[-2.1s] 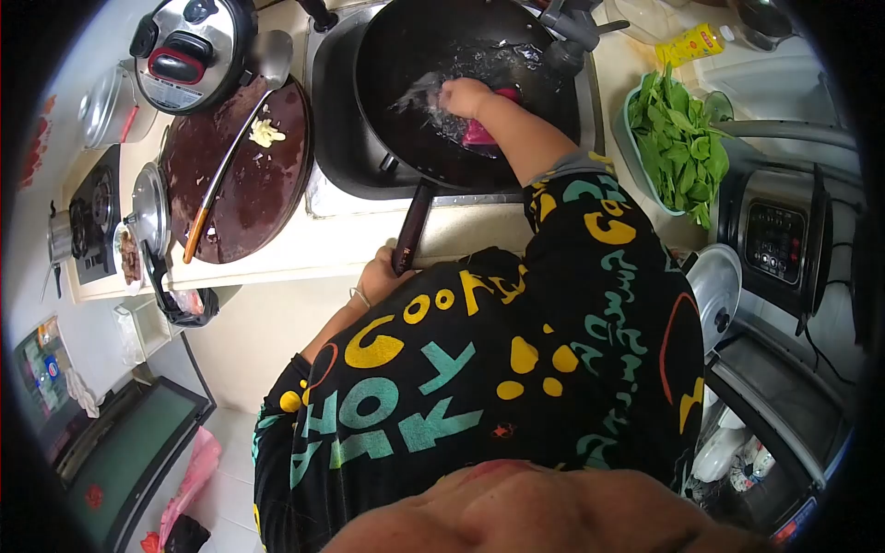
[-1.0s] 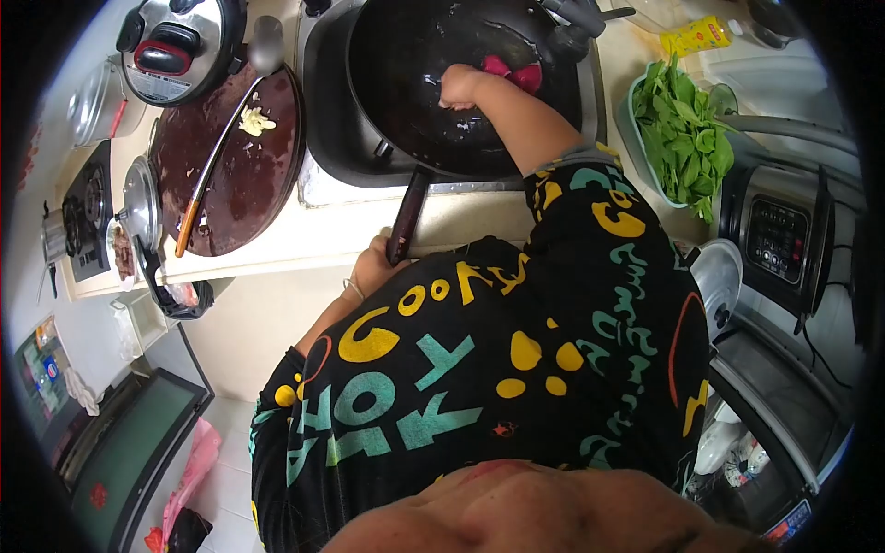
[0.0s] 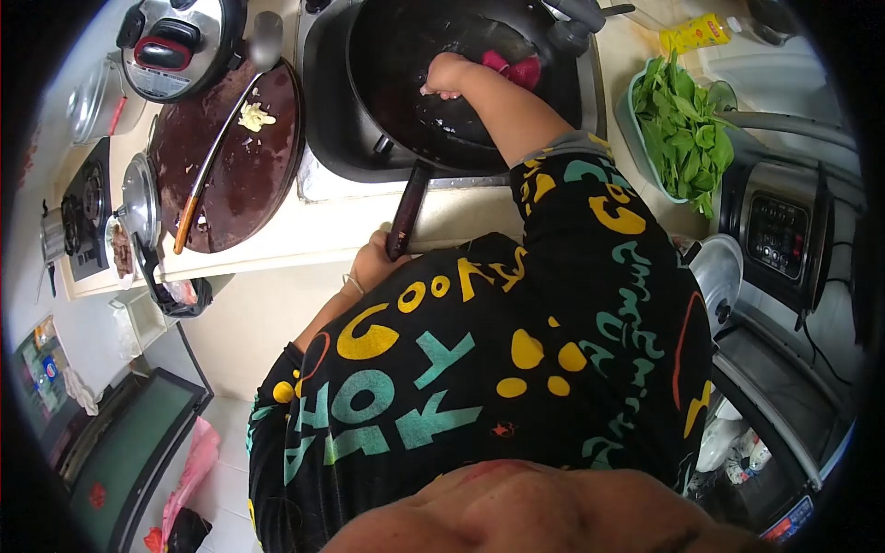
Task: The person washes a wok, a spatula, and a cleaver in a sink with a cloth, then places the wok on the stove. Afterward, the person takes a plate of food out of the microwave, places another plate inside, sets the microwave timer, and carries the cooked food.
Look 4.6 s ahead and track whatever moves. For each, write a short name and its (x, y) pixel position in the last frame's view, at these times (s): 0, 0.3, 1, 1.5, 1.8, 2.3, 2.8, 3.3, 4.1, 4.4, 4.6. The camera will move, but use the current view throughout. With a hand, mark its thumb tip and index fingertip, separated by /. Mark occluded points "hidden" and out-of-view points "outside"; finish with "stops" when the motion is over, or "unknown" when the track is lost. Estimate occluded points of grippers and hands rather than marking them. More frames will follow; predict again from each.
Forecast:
pink dishcloth: (513, 69) (513, 69) (513, 69) (513, 69) (513, 69) (421, 95) (410, 105) (482, 87) (489, 121) stops
right hand: (417, 94)/(432, 94) (436, 94)/(451, 94) (461, 106)/(465, 100) (441, 101)/(450, 98) (455, 90)/(459, 85) (446, 115)/(436, 107) (432, 128)/(423, 110) (475, 110)/(472, 93) (483, 72)/(500, 72) (484, 76)/(492, 72) (485, 70)/(488, 65)

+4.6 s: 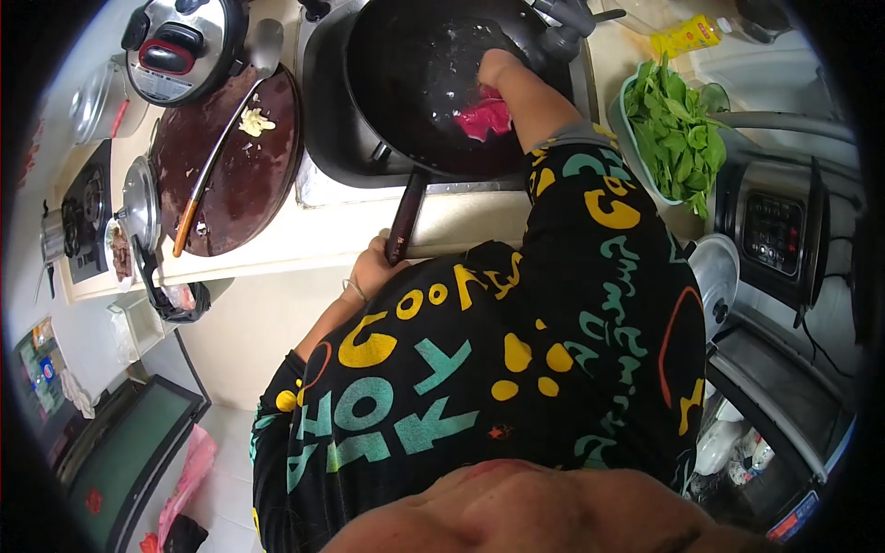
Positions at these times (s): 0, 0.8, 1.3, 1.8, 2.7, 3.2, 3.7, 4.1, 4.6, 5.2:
pink dishcloth: (484, 116) (484, 116) (484, 116) (484, 116) (484, 116) (476, 83) (452, 24) (448, 91) (359, 84) (492, 18)
right hand: (480, 77)/(483, 72) (478, 76)/(482, 71) (464, 90)/(470, 85) (463, 109)/(467, 92) (464, 64)/(468, 56) (477, 112)/(489, 94) (464, 63)/(462, 40) (477, 113)/(484, 100) (402, 119)/(386, 91) (491, 57)/(496, 31)

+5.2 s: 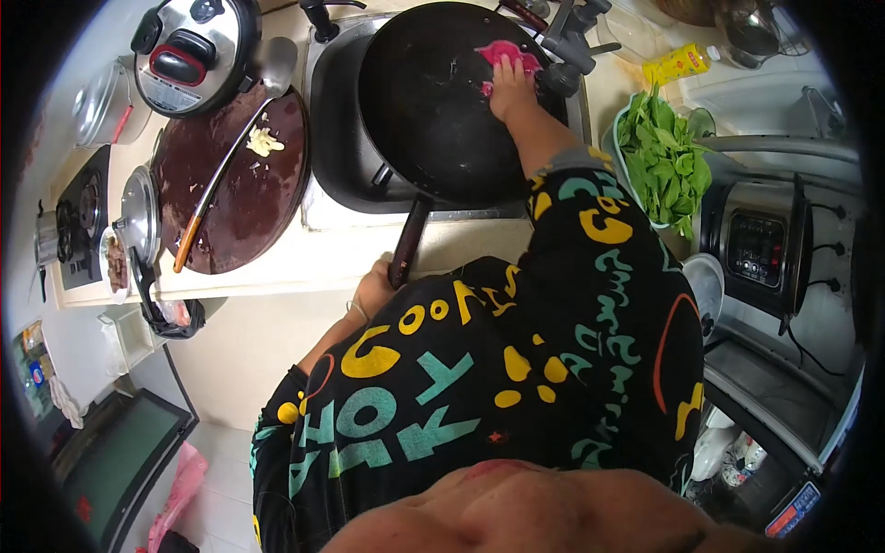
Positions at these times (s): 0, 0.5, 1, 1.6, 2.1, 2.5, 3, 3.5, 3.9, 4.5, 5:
black wok: (462, 102) (462, 104) (456, 111) (461, 109) (465, 107) (471, 112) (465, 111) (466, 111) (448, 105) (441, 87) (443, 73)
pink dishcloth: (506, 59) (406, 137) (424, 147) (426, 73) (483, 117) (427, 157) (515, 123) (546, 113) (526, 88) (507, 89) (474, 84)
left hand: (410, 285)/(393, 268) (409, 288)/(396, 268) (406, 294)/(395, 275) (408, 291)/(393, 263) (407, 293)/(396, 266) (409, 293)/(397, 271) (407, 293)/(394, 269) (396, 292)/(385, 272) (394, 295)/(381, 270) (380, 302)/(362, 282) (352, 318)/(332, 306)
right hand: (491, 86)/(497, 61) (411, 143)/(421, 132) (432, 167)/(424, 153) (424, 99)/(419, 78) (475, 146)/(467, 127) (426, 181)/(424, 170) (515, 148)/(513, 132) (539, 118)/(552, 107) (529, 80)/(544, 83) (517, 88)/(517, 83) (478, 79)/(478, 74)

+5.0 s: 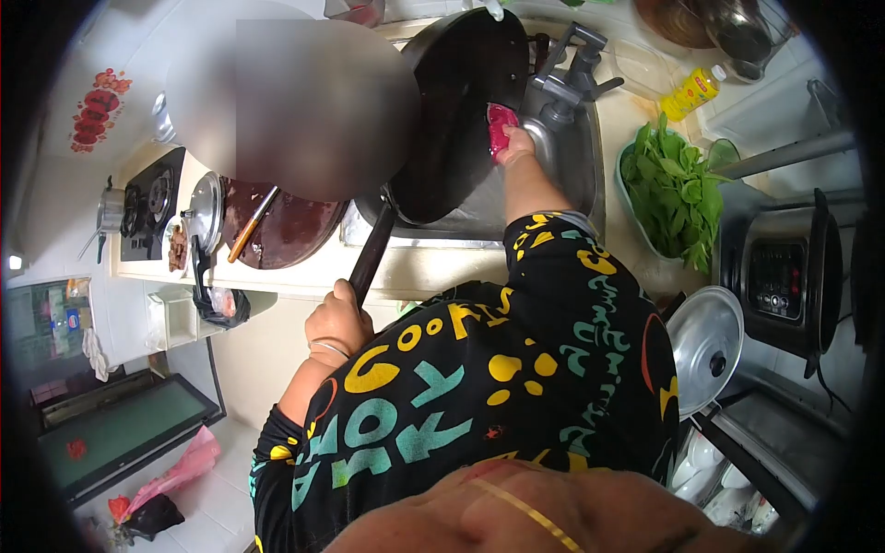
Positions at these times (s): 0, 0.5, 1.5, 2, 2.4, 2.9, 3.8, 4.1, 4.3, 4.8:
black wok: (456, 118) (454, 120) (460, 146) stops
pink dishcloth: (499, 129) (494, 128) (538, 132) (525, 135) stops
left hand: (356, 311)/(342, 298) (353, 316)/(341, 301) (401, 305)/(388, 290) stops
right hand: (502, 124)/(502, 119) (499, 123)/(497, 118) (553, 130)/(560, 125) (501, 152)/(508, 147) (494, 147)/(506, 140) (496, 150)/(503, 144) (481, 165)/(492, 158) (483, 155)/(494, 150) (485, 151)/(495, 146) (463, 159)/(472, 155)

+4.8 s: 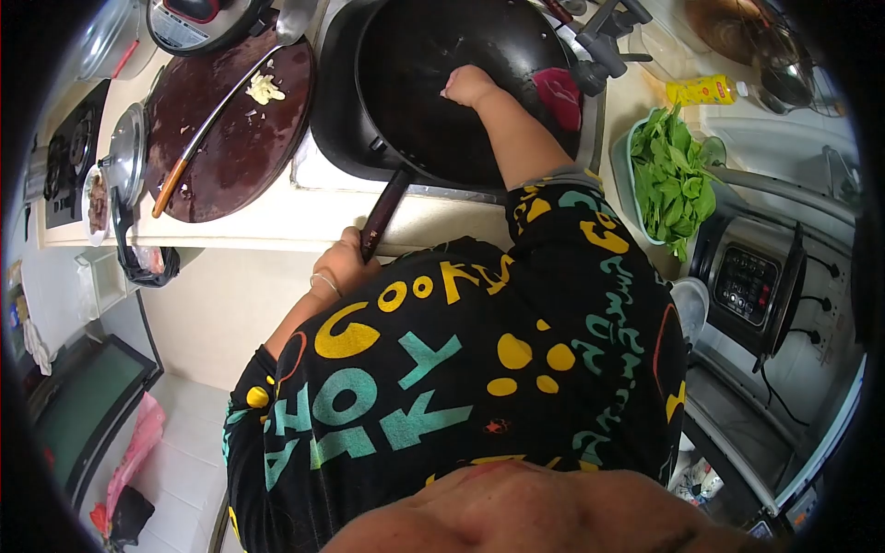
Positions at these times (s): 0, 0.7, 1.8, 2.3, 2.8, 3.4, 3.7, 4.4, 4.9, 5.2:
pink dishcloth: (557, 95) (557, 95) (557, 95) (557, 95) (557, 95) (563, 102) (513, 99) (456, 103) (484, 142) (534, 150)
right hand: (447, 92)/(456, 89) (518, 70)/(529, 65) (516, 70)/(515, 65) (508, 86)/(509, 82) (604, 58)/(623, 40) (523, 102)/(530, 94) (508, 101)/(513, 97) (447, 120)/(452, 99) (474, 151)/(483, 141) (526, 153)/(534, 141)

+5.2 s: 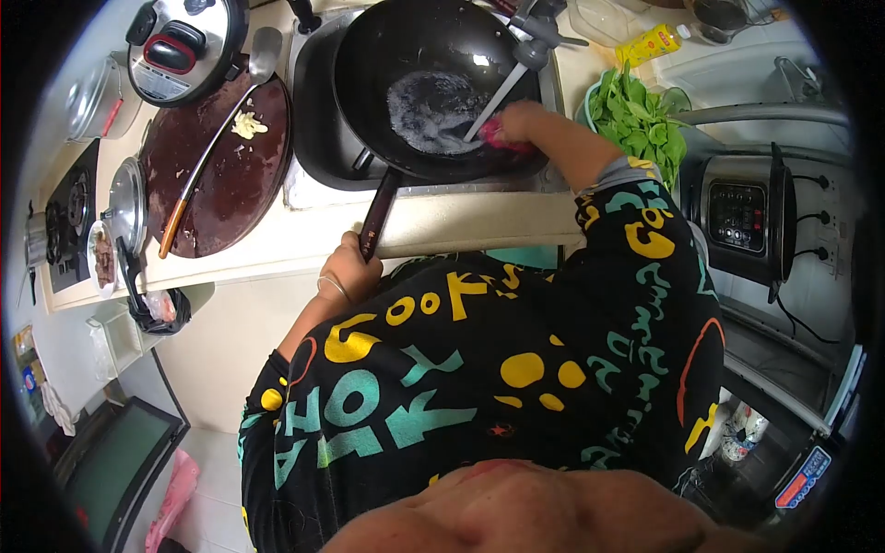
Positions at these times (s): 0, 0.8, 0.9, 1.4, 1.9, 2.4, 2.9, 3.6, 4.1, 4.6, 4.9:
black wok: (438, 90) (437, 86) (436, 86) (434, 88) (433, 89) (430, 85) (415, 91) (364, 79) (313, 56) (346, 61) (367, 56)
pink dishcloth: (498, 133) (531, 73) (525, 76) (375, 109) (421, 171) (506, 40) (503, 54) (453, 117) (411, 124) (441, 124) (444, 128)
left hand: (368, 256)/(358, 245) (369, 259)/(355, 241) (368, 260)/(354, 241) (370, 261)/(354, 243) (369, 262)/(354, 242) (368, 260)/(354, 236) (339, 267)/(327, 250) (94, 239)/(96, 216) unknown
right hand: (495, 141)/(501, 129) (542, 43)/(564, 42) (545, 45)/(550, 43) (378, 95)/(382, 77) (426, 175)/(432, 156) (510, 30)/(511, 27) (499, 52)/(505, 53) (440, 93)/(440, 87) (405, 92)/(397, 90) (471, 81)/(430, 75) (457, 76)/(428, 62)

